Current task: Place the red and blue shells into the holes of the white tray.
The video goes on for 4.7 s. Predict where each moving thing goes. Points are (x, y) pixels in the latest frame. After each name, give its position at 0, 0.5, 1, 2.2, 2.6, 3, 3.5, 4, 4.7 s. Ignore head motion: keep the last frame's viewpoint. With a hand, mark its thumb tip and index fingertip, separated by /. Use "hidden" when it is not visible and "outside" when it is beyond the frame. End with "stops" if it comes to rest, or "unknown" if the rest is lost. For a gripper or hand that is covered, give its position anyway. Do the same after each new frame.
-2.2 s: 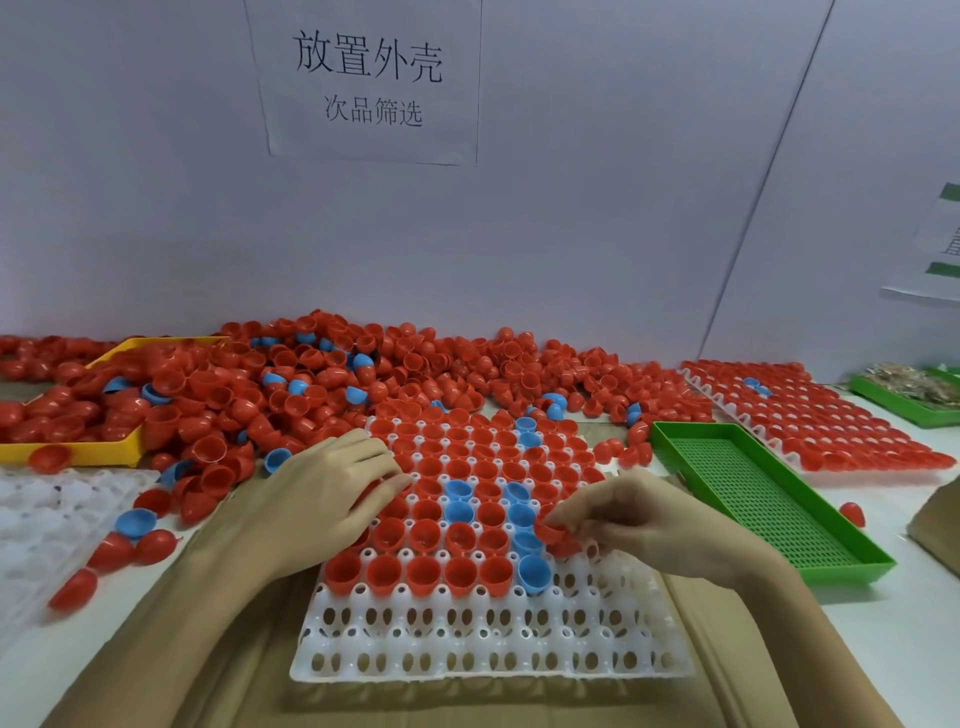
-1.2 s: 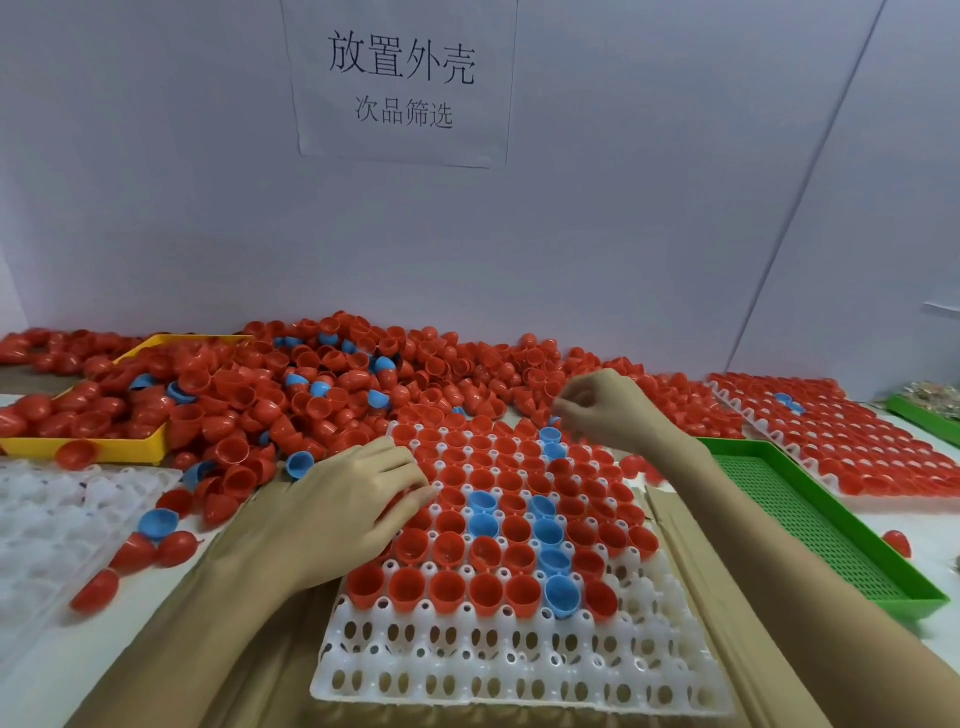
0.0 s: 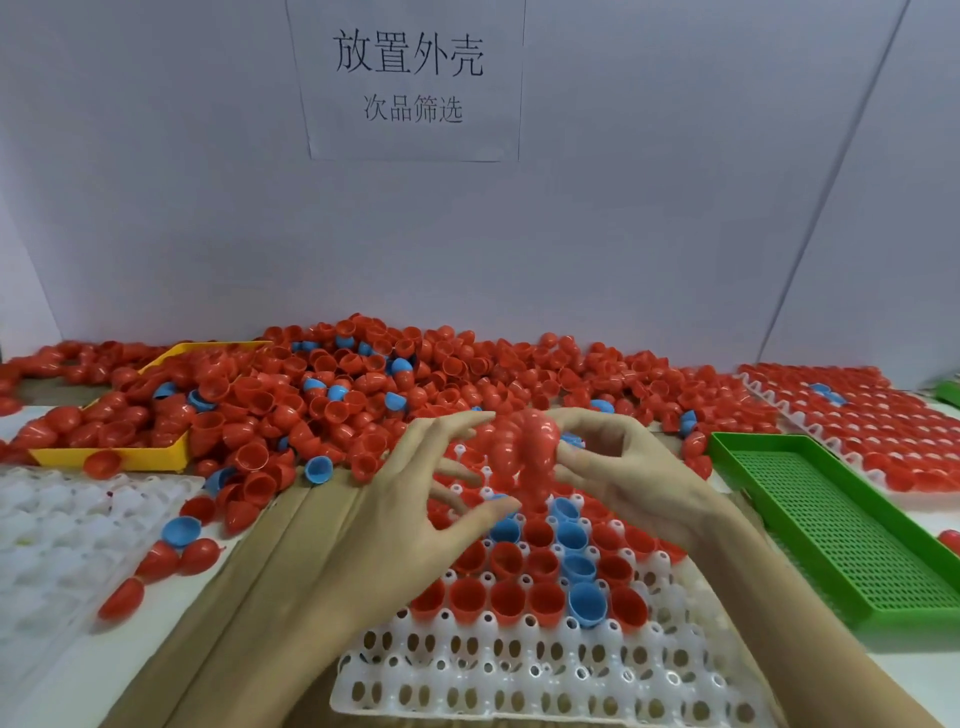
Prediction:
cluster of red shells: (521, 453) (506, 460) (557, 380) hidden hidden hidden hidden hidden hidden
red shell: hidden hidden (451, 425) (521, 506) (592, 523) (665, 608) (655, 588) stops
left hand: (515, 500)/(493, 413) (491, 478)/(489, 426) (439, 445)/(438, 434) (486, 473)/(491, 480) (482, 473)/(488, 461) (447, 479)/(443, 448) (438, 466)/(433, 440) (336, 452)/(346, 429) (301, 452)/(321, 437)
right hand: (545, 450)/(528, 443) (540, 442)/(525, 447) (582, 362)/(570, 346) (521, 498)/(524, 468) (594, 506)/(577, 491) (662, 595)/(647, 586) (642, 576)/(633, 566) (621, 421)/(611, 453) (639, 432)/(623, 459)

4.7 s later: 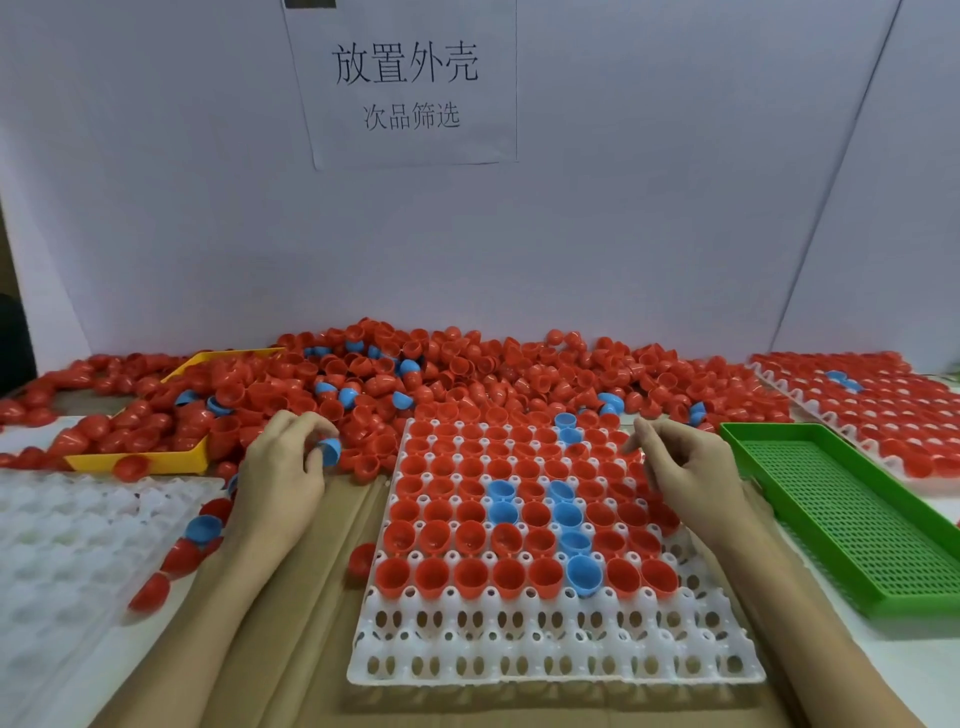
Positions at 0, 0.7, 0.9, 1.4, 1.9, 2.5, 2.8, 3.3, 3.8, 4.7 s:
blue shell: (329, 452) (335, 470) stops
red shell: hidden hidden hidden hidden hidden hidden hidden (545, 464) (503, 499) (532, 480)
left hand: (313, 452)/(331, 437) (388, 429)/(383, 391) (475, 461)/(472, 425) (338, 449)/(347, 428) (376, 464)/(383, 455) (372, 457)/(378, 447) (376, 453)/(380, 450) (479, 463)/(481, 420) (503, 497)/(510, 471) (476, 467)/(500, 470)
right hand: (641, 424)/(626, 451) (633, 416)/(614, 447) (583, 469)/(562, 447) (613, 446)/(596, 444) (645, 471)/(633, 421) (580, 401)/(575, 385) (590, 382)/(592, 378) (569, 449)/(561, 457) (561, 415)/(562, 429) (553, 470)/(544, 461)

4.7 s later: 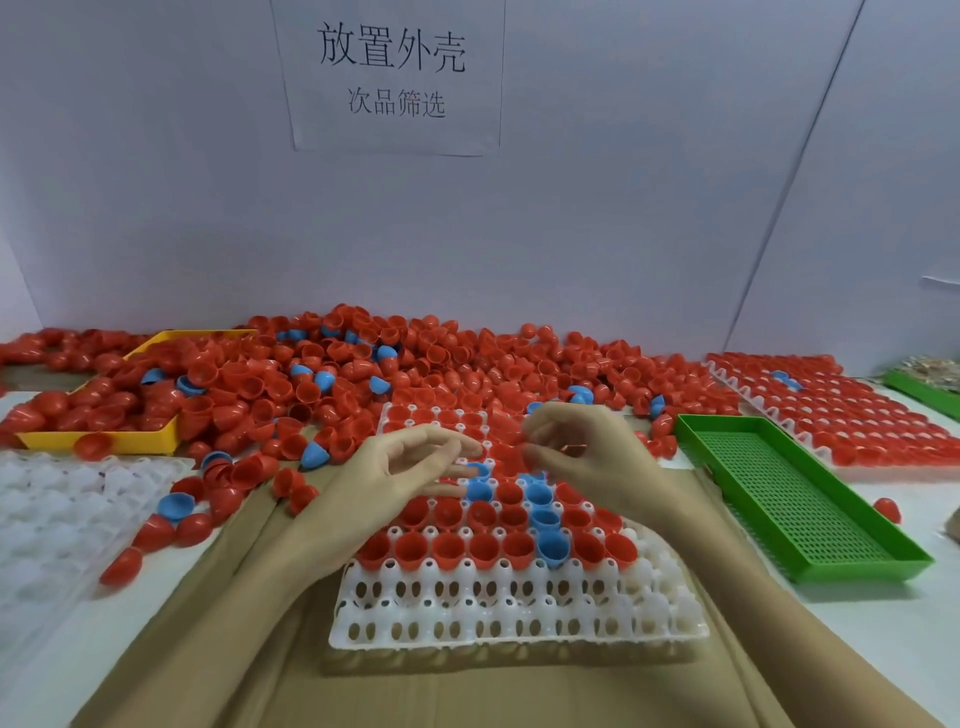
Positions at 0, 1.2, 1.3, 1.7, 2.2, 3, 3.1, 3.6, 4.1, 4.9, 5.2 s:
red shell: (510, 458) (654, 549) stops
red shell: hidden hidden hidden (531, 420) (510, 456) (512, 470) (508, 481) (443, 474) (359, 623) stops
red shell: hidden hidden hidden hidden hidden hidden hidden (421, 503) (383, 574) (368, 580) (368, 580)
left hand: (457, 445)/(480, 449) (412, 440)/(414, 440) (410, 437)/(415, 439) (493, 470)/(511, 446) (503, 464)/(507, 428) (489, 468)/(485, 457) (485, 465)/(483, 453) (439, 481)/(453, 472) (381, 611)/(386, 587) (390, 463)/(375, 469) (399, 462)/(386, 445)
right hand: (527, 451)/(519, 442) (524, 390)/(509, 393) (526, 383)/(510, 384) (557, 416)/(530, 398) (548, 445)/(506, 399) (504, 489)/(505, 455) (495, 503)/(503, 466) (576, 421)/(558, 419) (598, 415)/(581, 409) (572, 392)/(559, 389) (502, 371)/(508, 369)

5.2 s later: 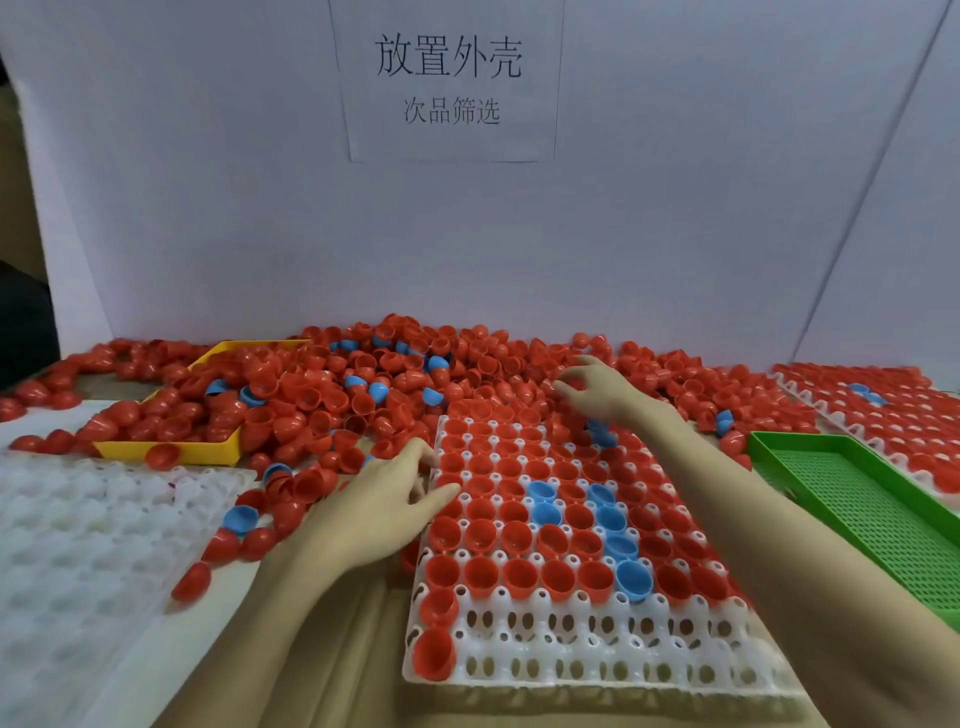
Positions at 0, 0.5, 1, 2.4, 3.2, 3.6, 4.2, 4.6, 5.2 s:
red shell: hidden hidden hidden (513, 537) (492, 614) (480, 657) stops
red shell: hidden hidden hidden (475, 503) (477, 572) (478, 608) stops
left hand: (458, 480)/(443, 462) (455, 484)/(441, 458) (465, 479)/(451, 461) (542, 528)/(532, 501) unknown
right hand: (555, 384)/(559, 381) (590, 378)/(580, 362) (613, 372)/(621, 362) (604, 438)/(588, 455) (643, 423)/(624, 441) (545, 379)/(536, 368) (541, 396)/(497, 399) (545, 367)/(532, 355) (580, 375)/(589, 363)

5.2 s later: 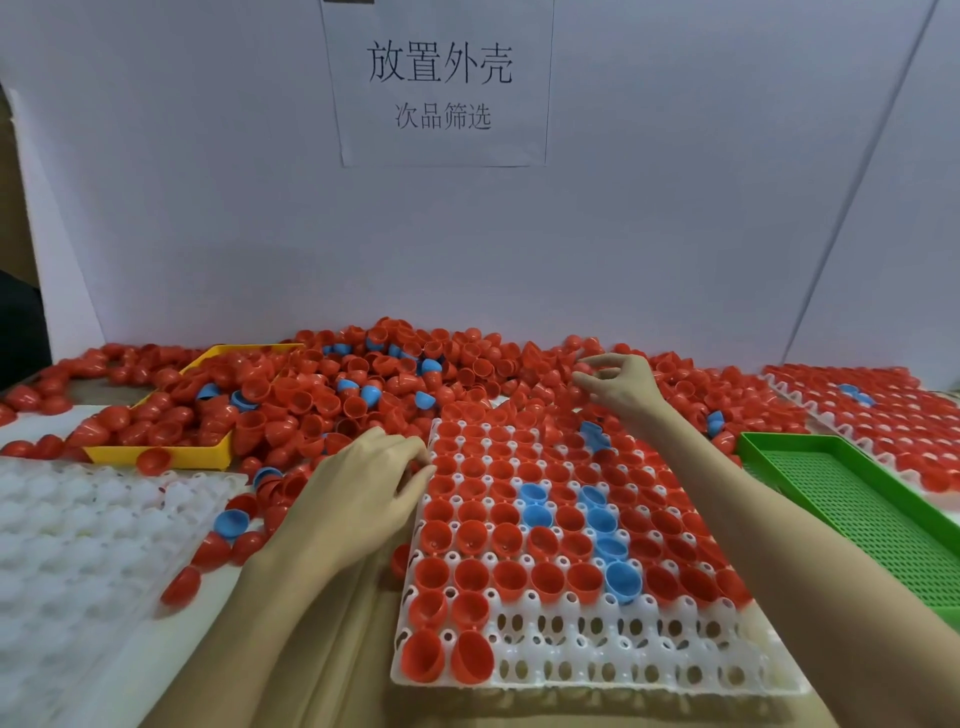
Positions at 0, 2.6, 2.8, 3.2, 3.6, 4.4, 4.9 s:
right hand: (574, 377)/(583, 366) (632, 418)/(614, 448) (638, 416)/(618, 446) (639, 417)/(619, 447) (645, 413)/(627, 440) (556, 372)/(562, 381) (561, 474)/(550, 446)

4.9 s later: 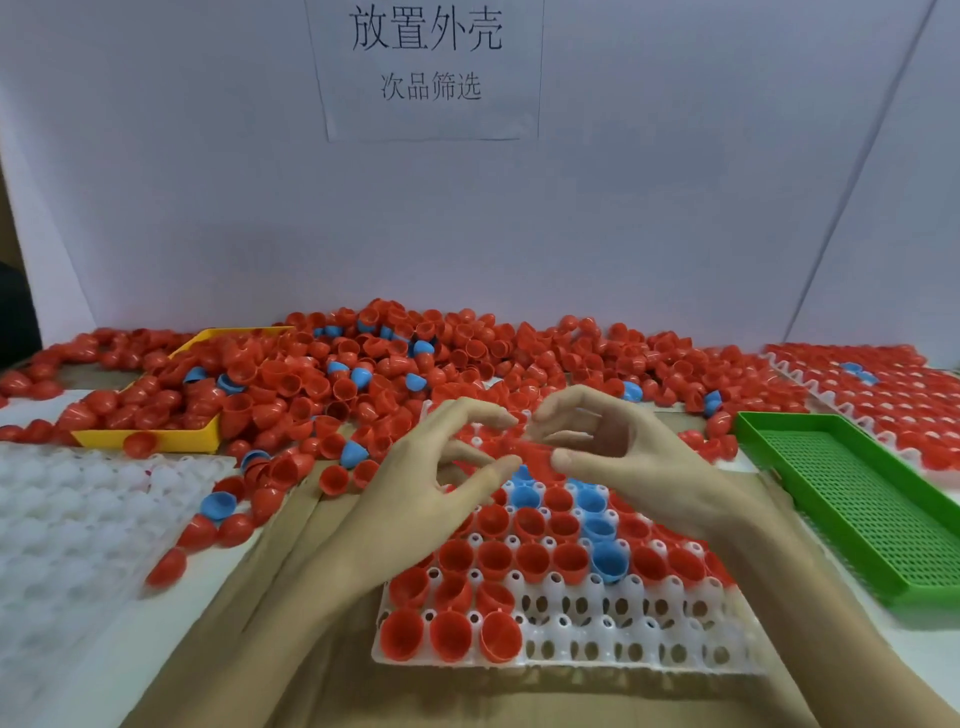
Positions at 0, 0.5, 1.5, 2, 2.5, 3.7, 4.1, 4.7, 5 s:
red shell: (528, 455) (526, 473) (540, 654) (548, 639) (546, 649) stops
red shell: hidden (518, 441) (535, 602) stops
red shell: hidden hidden hidden hidden hidden (548, 460) (565, 530) (595, 553) (585, 588)
left hand: (518, 465)/(518, 430) (512, 463)/(522, 452) (508, 609)/(496, 592) (503, 536)/(486, 546) (494, 519)/(478, 535) (527, 491)/(550, 442) (552, 523)/(559, 498) (579, 542)/(592, 526) (572, 565)/(578, 551)
right hand: (546, 455)/(536, 426) (550, 468)/(521, 445) (529, 630)/(524, 616) (539, 609)/(540, 600) (541, 537)/(541, 541) (577, 450)/(553, 439) (566, 476)/(531, 470) (599, 574)/(594, 537) (609, 539)/(578, 540)

